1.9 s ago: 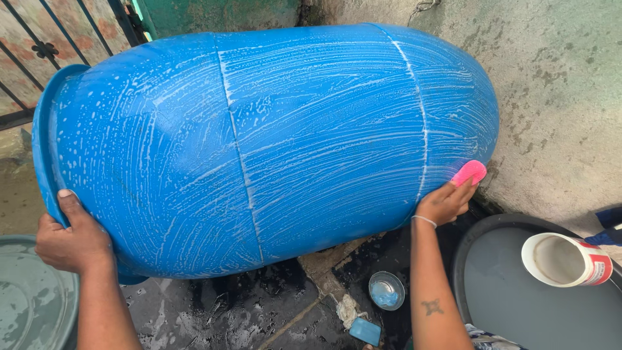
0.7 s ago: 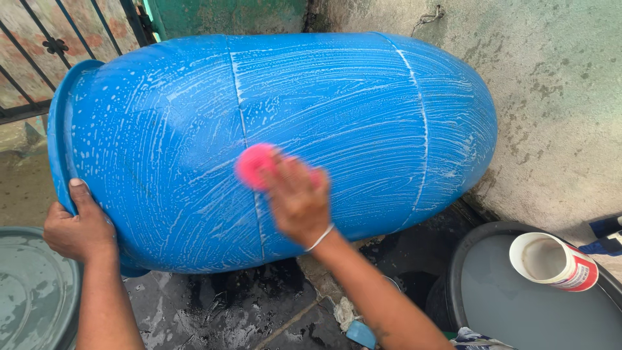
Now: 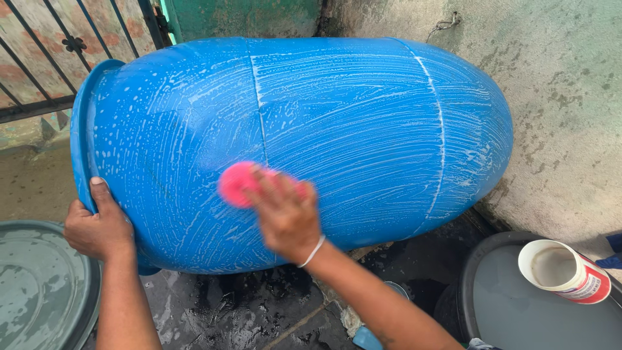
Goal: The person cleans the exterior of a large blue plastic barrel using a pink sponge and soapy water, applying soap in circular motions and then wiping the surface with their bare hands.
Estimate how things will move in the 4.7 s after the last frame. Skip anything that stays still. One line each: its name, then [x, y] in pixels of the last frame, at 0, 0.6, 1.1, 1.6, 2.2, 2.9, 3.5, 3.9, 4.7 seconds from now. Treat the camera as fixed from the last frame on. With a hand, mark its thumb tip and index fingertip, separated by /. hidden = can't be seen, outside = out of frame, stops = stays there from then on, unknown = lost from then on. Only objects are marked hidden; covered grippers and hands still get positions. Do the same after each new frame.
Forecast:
pink scrubbing sponge: [255, 187] [267, 173] [455, 103] [236, 167] [190, 201] [237, 153] [379, 91] [279, 99] [279, 68]
right hand: [265, 207]/[248, 182] [279, 194]/[273, 168] [439, 113]/[445, 96] [253, 184]/[242, 157] [205, 212]/[189, 187] [252, 168]/[250, 150] [376, 106]/[380, 96] [298, 118]/[292, 106] [297, 87]/[293, 77]

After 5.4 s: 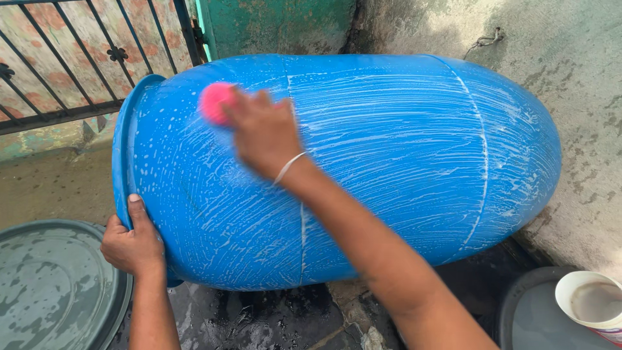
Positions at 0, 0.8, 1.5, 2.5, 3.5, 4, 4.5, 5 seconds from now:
large blue plastic barrel: [332, 169] [344, 159] [335, 170] [333, 174] [324, 172] [335, 174] [342, 174] [344, 165]
pink scrubbing sponge: [230, 107] [173, 91] [357, 123] [525, 133] [322, 137] [520, 128] [364, 153] [371, 149]
left hand: [136, 196]/[141, 222] [114, 203]/[138, 217] [124, 207]/[137, 222] [285, 125]/[249, 90] [285, 114]/[270, 87] [297, 123]/[270, 92] [380, 162]/[348, 119] [380, 174]/[370, 135]
right hand: [253, 126]/[241, 102] [161, 107]/[158, 91] [362, 150]/[360, 124] [501, 142]/[513, 125] [333, 152]/[342, 125] [504, 139]/[517, 121] [395, 140]/[383, 120] [423, 155]/[435, 130]

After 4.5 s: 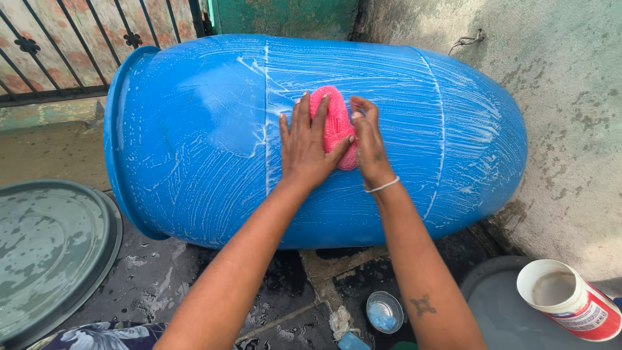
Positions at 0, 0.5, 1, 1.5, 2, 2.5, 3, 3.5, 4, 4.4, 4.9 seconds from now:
large blue plastic barrel: [313, 144] [320, 142] [331, 142] [316, 141] [315, 140] [326, 136] [324, 135] [315, 134] [312, 134] [316, 135] [328, 139]
pink scrubbing sponge: [333, 126] [341, 123] [155, 118] [216, 149] [264, 182] [289, 189] [275, 172] [228, 152] [206, 134] [296, 156] [316, 152]
left hand: [348, 135]/[321, 93] [348, 147]/[340, 110] [189, 133]/[159, 100] [225, 164]/[206, 139] [262, 192]/[255, 169] [272, 199]/[270, 174] [275, 189]/[269, 167] [246, 169]/[228, 146] [230, 149]/[204, 126] [291, 165]/[283, 140] [308, 161]/[308, 132]
right hand: [361, 114]/[354, 99] [393, 135]/[405, 113] [397, 129]/[411, 107] [393, 134]/[408, 112] stops

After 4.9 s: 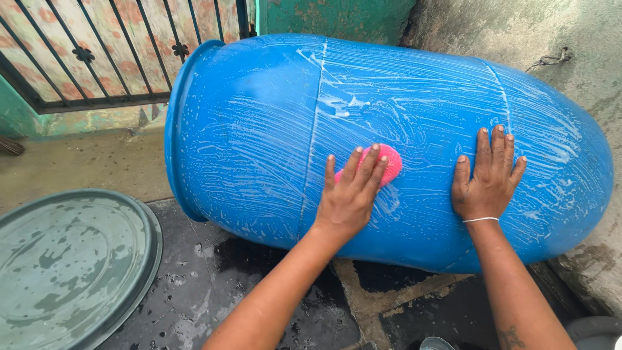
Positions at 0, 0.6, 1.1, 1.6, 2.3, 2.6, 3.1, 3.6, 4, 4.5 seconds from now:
large blue plastic barrel: [384, 156] [380, 148] [367, 150] [375, 148] [376, 151] [376, 146] [374, 146] [378, 149] stops
pink scrubbing sponge: [375, 167] [320, 96] [213, 70] [284, 78] [344, 168] [317, 154] [309, 145] [304, 129] [284, 132] [264, 118]
left hand: [364, 176]/[370, 146] [324, 120]/[319, 84] [226, 77]/[205, 54] [287, 97]/[275, 68] [332, 174]/[345, 148] [303, 172]/[315, 145] [292, 165]/[306, 140] [294, 157]/[304, 132] [279, 161]/[291, 137] [268, 141]/[259, 114]

